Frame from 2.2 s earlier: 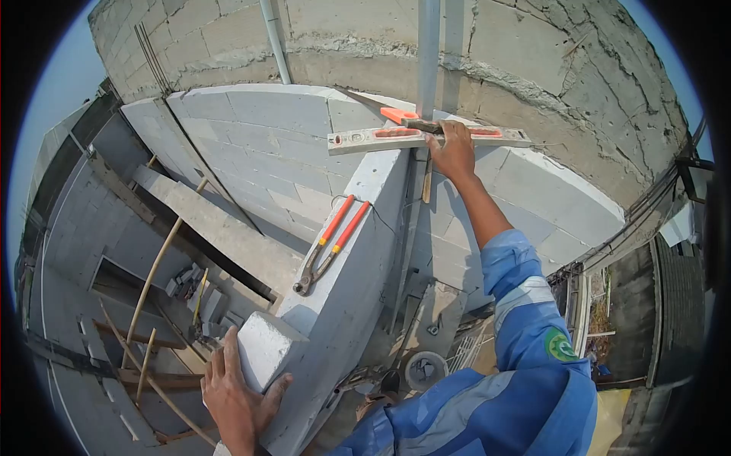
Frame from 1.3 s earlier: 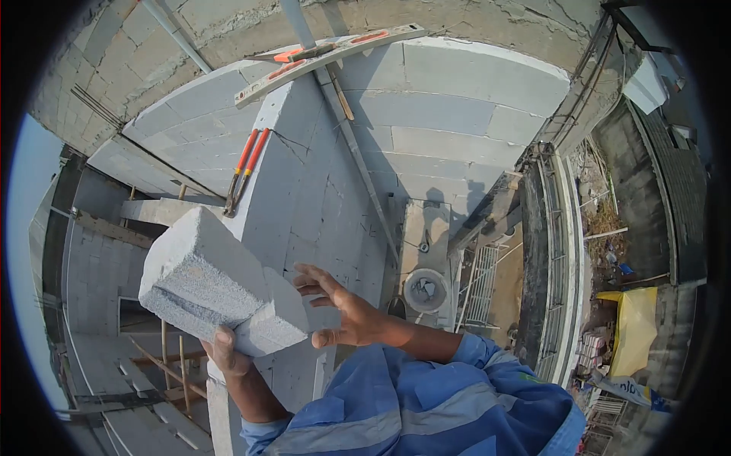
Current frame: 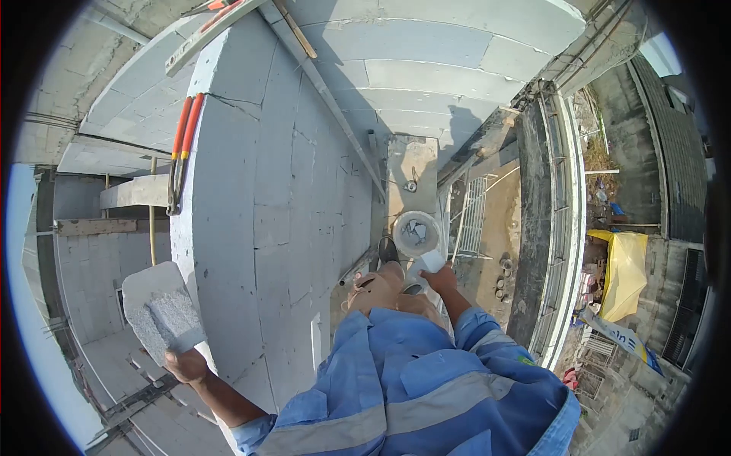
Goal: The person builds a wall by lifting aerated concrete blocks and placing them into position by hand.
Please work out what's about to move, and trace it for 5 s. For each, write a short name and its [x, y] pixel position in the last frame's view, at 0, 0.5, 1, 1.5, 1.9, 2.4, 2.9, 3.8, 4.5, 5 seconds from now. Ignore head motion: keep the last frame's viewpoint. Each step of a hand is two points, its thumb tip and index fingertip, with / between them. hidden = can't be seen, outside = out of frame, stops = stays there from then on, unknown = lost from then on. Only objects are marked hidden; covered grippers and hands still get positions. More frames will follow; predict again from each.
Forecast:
large white aerated concrete block piece: [162, 310] [166, 281] [169, 282] [171, 268] [153, 281] [151, 278] [156, 275] [159, 275] [160, 272] [156, 268]
small aerated concrete offcut: [428, 264] [439, 179] [154, 104] [139, 221] hidden hidden hidden hidden hidden hidden
hand saw with orange handle: [215, 5] [215, 5] [215, 5] [215, 5] [215, 5] [215, 5] [215, 5] [213, 3] [182, 19] [189, 19]
left hand: [173, 348]/[155, 335] [176, 317]/[160, 291] [170, 329]/[183, 289] [198, 300]/[179, 283] [184, 301]/[155, 297] [174, 298]/[156, 287] [178, 302]/[156, 290] [167, 288]/[148, 284] [162, 263]/[147, 256] [159, 255]/[144, 241]
right hand: [419, 274]/[449, 262] [432, 186]/[459, 160] [155, 131]/[139, 63] [150, 225]/[119, 204] [118, 255]/[97, 253] [123, 206]/[105, 202] [172, 118]/[161, 97] [227, 2]/outside [191, 18]/[199, 5] [202, 17]/[208, 8]

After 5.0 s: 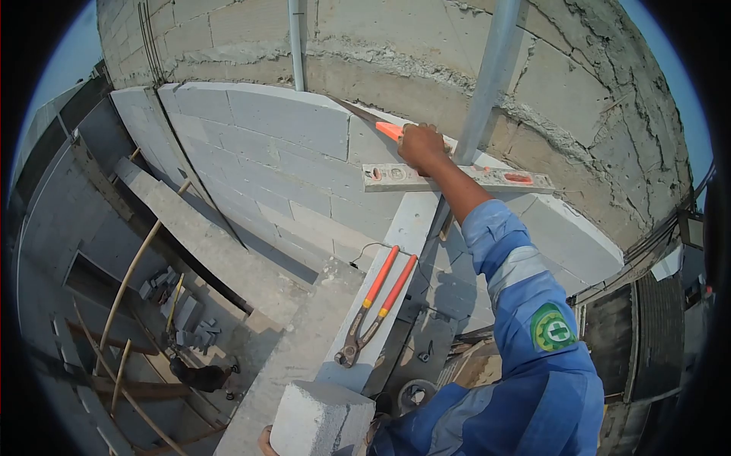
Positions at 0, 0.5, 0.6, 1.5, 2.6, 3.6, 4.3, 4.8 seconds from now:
large white aerated concrete block piece: [322, 420] [321, 421] [322, 421] [320, 424] [315, 421] outside outside outside
hand saw with orange handle: [384, 127] [400, 133] [400, 135] [401, 134] [376, 170] hidden hidden hidden
left hand: [356, 417]/[277, 367] [351, 422]/[277, 372] [350, 423]/[277, 374] [342, 435]/[275, 384] outside/[276, 420] outside outside outside
right hand: [404, 144]/[409, 135] [425, 150]/[428, 144] [423, 151]/[428, 145] [423, 151]/[430, 142] [420, 257]/[419, 238] outside outside outside

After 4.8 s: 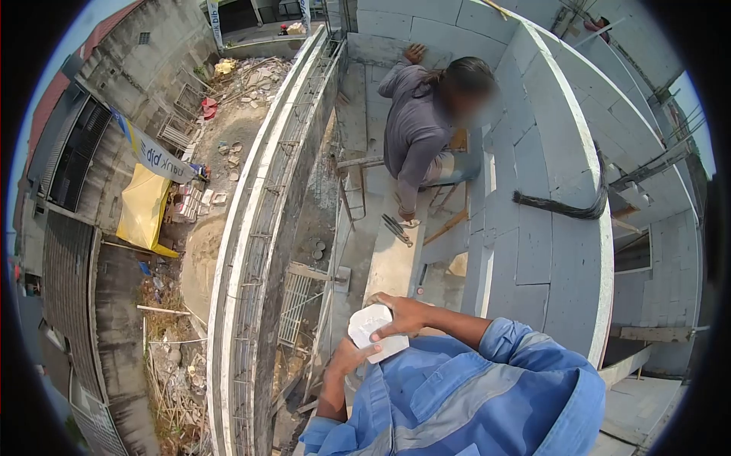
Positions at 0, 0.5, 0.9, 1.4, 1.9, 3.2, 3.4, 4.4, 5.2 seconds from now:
large white aerated concrete block piece: [376, 332] [362, 312] [453, 232] [594, 97] [603, 116] [606, 114] [611, 113] [305, 17] [331, 31]
left hand: [379, 346]/[364, 320] [345, 320]/[350, 308] [337, 292]/[335, 293] [301, 226]/[283, 224] [312, 178]/[292, 175] [307, 174]/[278, 165] [300, 152]/[278, 145] [319, 75]/[304, 81] [322, 72]/[308, 81]
right hand: [377, 341]/[371, 302] [371, 331]/[370, 288] [458, 252]/[469, 207] [589, 97]/[609, 106] [602, 115]/[605, 123] [604, 113]/[619, 125] [604, 106]/[625, 125] [312, 18]/[306, 10] [333, 29]/[336, 27]

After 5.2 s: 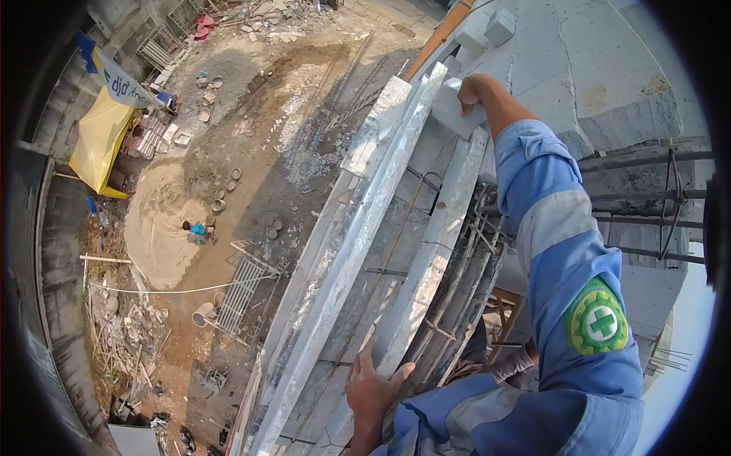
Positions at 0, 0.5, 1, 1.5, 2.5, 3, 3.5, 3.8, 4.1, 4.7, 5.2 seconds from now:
large white aerated concrete block piece: [456, 108] [457, 110] [451, 119] [449, 122] [455, 102] [460, 103] [449, 120] [450, 123] [451, 122] [455, 115] [451, 111]
left hand: [413, 368]/[369, 346] [414, 365]/[369, 346] [415, 364]/[369, 347] [414, 363]/[370, 346] [415, 363]/[369, 346] [414, 363]/[368, 347] [415, 362]/[368, 346] [414, 362]/[368, 348] [413, 362]/[367, 348] [339, 315]/[314, 298] [340, 315]/[314, 298]
right hand: [467, 114]/[472, 102] [440, 121]/[461, 95] [436, 132]/[453, 98] [431, 133]/[446, 91] [460, 118]/[457, 76] [462, 93]/[443, 89] [477, 118]/[448, 96] [434, 110]/[457, 104] [435, 128]/[450, 103] [434, 107]/[446, 99] [452, 130]/[459, 85]

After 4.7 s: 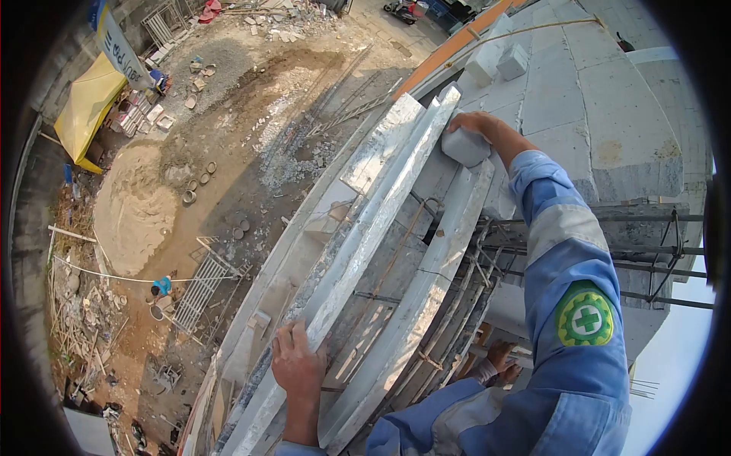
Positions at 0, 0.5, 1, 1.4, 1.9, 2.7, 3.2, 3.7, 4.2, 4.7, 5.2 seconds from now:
large white aerated concrete block piece: [465, 144] [459, 139] [457, 149] [457, 146] [452, 151] [443, 166] [446, 166] [442, 169] [441, 173] stops
right hand: [448, 132]/[457, 126] [457, 158]/[470, 114] [448, 163]/[464, 125] [446, 155]/[467, 130] [445, 164]/[460, 126] [440, 187]/[450, 138] [435, 182]/[452, 137] [434, 181]/[449, 135] [429, 187]/[446, 157] [432, 193]/[452, 159] [433, 195]/[453, 160]

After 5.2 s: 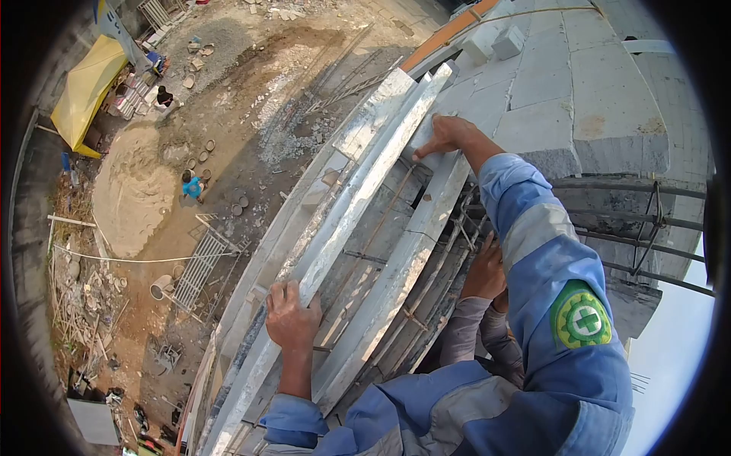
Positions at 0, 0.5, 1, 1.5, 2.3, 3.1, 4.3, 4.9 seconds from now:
left hand: [314, 294]/[296, 284] [313, 295]/[297, 286] [315, 291]/[294, 285] [316, 292]/[293, 282] [399, 197]/[406, 157] [397, 144]/[436, 123] [403, 190]/[419, 154] [402, 151]/[444, 122]
right hand: [420, 162]/[442, 131] [416, 159]/[442, 127] [388, 171]/[399, 150] [393, 282]/[404, 255] [417, 330]/[430, 300] [408, 328]/[413, 313] stops

